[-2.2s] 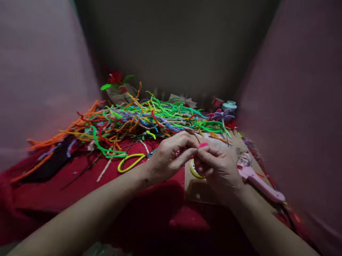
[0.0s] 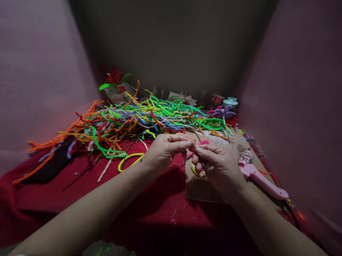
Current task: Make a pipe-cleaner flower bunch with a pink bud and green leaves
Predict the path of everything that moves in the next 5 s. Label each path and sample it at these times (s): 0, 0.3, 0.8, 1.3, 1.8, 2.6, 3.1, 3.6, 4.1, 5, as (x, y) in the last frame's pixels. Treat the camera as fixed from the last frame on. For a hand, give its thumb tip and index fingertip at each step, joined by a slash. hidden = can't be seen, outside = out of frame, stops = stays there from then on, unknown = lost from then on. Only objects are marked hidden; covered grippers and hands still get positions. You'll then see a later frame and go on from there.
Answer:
pink pipe-cleaner bud on a wire stem: (203, 144) (203, 144) (203, 144) (203, 144) (203, 144) (203, 144) (203, 144) (203, 144) (204, 143) (210, 130)
small yellowish tape roll: (197, 169) (197, 169) (197, 169) (197, 169) (197, 169) (197, 169) (197, 169) (197, 169) (197, 169) (203, 161)
left hand: (193, 144)/(195, 147) (196, 149)/(200, 150) (199, 155)/(207, 153) (194, 143)/(195, 143) (197, 152)/(202, 151) (190, 147)/(190, 156) outside/(79, 254) (182, 158)/(185, 156) (193, 146)/(192, 149) (204, 143)/(202, 142)
right hand: (196, 149)/(192, 151) (198, 147)/(196, 152) (199, 150)/(200, 151) (197, 148)/(197, 151) (196, 154)/(194, 156) (193, 155)/(193, 158) (211, 140)/(212, 138) (210, 132)/(212, 133) (215, 142)/(208, 145) (203, 146)/(202, 143)

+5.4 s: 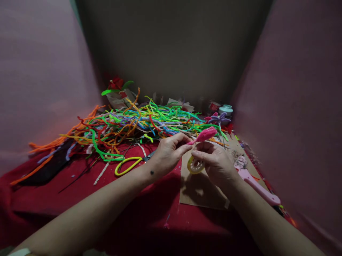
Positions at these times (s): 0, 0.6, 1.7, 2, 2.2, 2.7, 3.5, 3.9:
small yellowish tape roll: (196, 164) (196, 162) (196, 161) (201, 157) (203, 156) (200, 162) (196, 155) (201, 156)
left hand: (193, 145)/(193, 148) (193, 143)/(192, 144) (193, 144)/(193, 146) (193, 145)/(193, 148) (194, 145)/(192, 150) (195, 148)/(193, 152) (194, 144)/(189, 152) (195, 148)/(192, 155)
right hand: (192, 153)/(194, 151) (194, 159)/(195, 146) (196, 155)/(195, 150) (197, 147)/(196, 148) (198, 148)/(196, 150) (197, 147)/(197, 149) (201, 154)/(198, 140) (196, 147)/(196, 145)

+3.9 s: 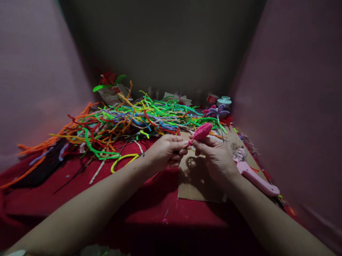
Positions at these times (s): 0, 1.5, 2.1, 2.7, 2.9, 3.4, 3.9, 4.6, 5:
pink pipe-cleaner bud on a wire stem: (199, 134) (199, 126) (197, 133) (197, 141) (198, 141) (195, 150) (205, 133) stops
left hand: (191, 143)/(189, 150) (192, 140)/(191, 153) (180, 129)/(175, 133) (190, 150)/(195, 144) (189, 150)/(200, 146) (183, 153)/(189, 155) (191, 142)/(192, 135) (192, 141)/(194, 146) (193, 140)/(189, 148)
right hand: (192, 142)/(192, 139) (190, 138)/(190, 138) (189, 139)/(186, 135) (191, 145)/(184, 143) (191, 146)/(184, 144) (189, 152)/(183, 152) (194, 141)/(194, 145) (196, 137)/(195, 138) (193, 141)/(195, 139)

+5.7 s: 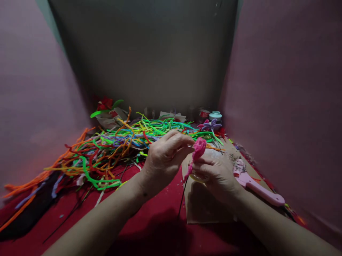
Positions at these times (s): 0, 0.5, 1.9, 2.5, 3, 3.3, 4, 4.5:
pink pipe-cleaner bud on a wire stem: (197, 152) (194, 156) (193, 162) (202, 160) (197, 166) (204, 165) (207, 163) (208, 166)
small yellowish tape roll: (198, 176) (197, 178) hidden (195, 186) (194, 188) (194, 189) (196, 189) (195, 191)
left hand: (192, 148)/(195, 149) (191, 145)/(193, 152) (184, 145)/(185, 146) (183, 137)/(176, 142) (194, 150)/(196, 154) (173, 129)/(173, 135) (199, 151)/(201, 155) (185, 133)/(182, 142)
right hand: (191, 168)/(193, 168) (190, 172)/(189, 173) (193, 178)/(196, 180) (201, 177)/(199, 177) unknown

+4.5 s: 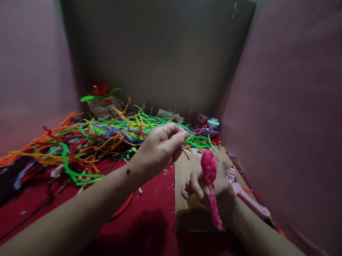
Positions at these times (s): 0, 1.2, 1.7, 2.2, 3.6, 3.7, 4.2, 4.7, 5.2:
pink pipe-cleaner bud on a wire stem: (209, 174) (206, 150) (207, 150) (210, 152) (207, 150) (207, 150) (203, 154) stops
small yellowish tape roll: (193, 199) (200, 172) (200, 173) (201, 173) (204, 176) (205, 176) (204, 179) hidden hidden
left hand: (191, 135)/(186, 144) (192, 140)/(187, 153) (191, 146)/(189, 150) (197, 166)/(194, 163) (201, 162)/(196, 177) (201, 161)/(195, 178) (192, 150)/(188, 159) (211, 147)/(209, 149) (212, 136)/(209, 138)
right hand: (210, 190)/(207, 192) (202, 159)/(200, 158) (201, 159)/(201, 159) (199, 160)/(200, 159) (198, 163)/(199, 163) (199, 163)/(200, 163) (197, 167)/(196, 163) (195, 170)/(196, 172) (196, 172)/(197, 171)

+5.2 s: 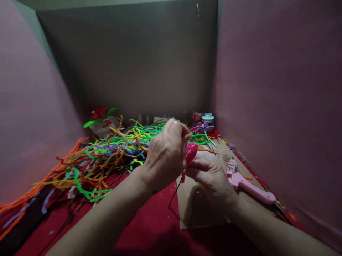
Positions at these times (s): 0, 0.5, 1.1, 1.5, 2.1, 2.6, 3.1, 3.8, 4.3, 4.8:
pink pipe-cleaner bud on a wire stem: (190, 155) (191, 157) (192, 157) (190, 155) (191, 153) (193, 147) (192, 151) (192, 153) (190, 153) (194, 152)
left hand: (187, 136)/(186, 138) (191, 145)/(192, 149) (193, 144)/(193, 147) (187, 140)/(187, 143) (178, 127)/(176, 132) (189, 152)/(189, 157) (178, 150)/(176, 157) (192, 143)/(190, 148) (185, 139)/(178, 152) (187, 170)/(185, 168)
right hand: (185, 171)/(185, 170) (185, 171)/(185, 171) (185, 171)/(185, 170) (186, 170)/(188, 170) (185, 169)/(185, 167) (187, 167)/(188, 167) (187, 164)/(191, 169) (186, 169)/(186, 170) (185, 168)/(189, 171) (188, 164)/(188, 164)

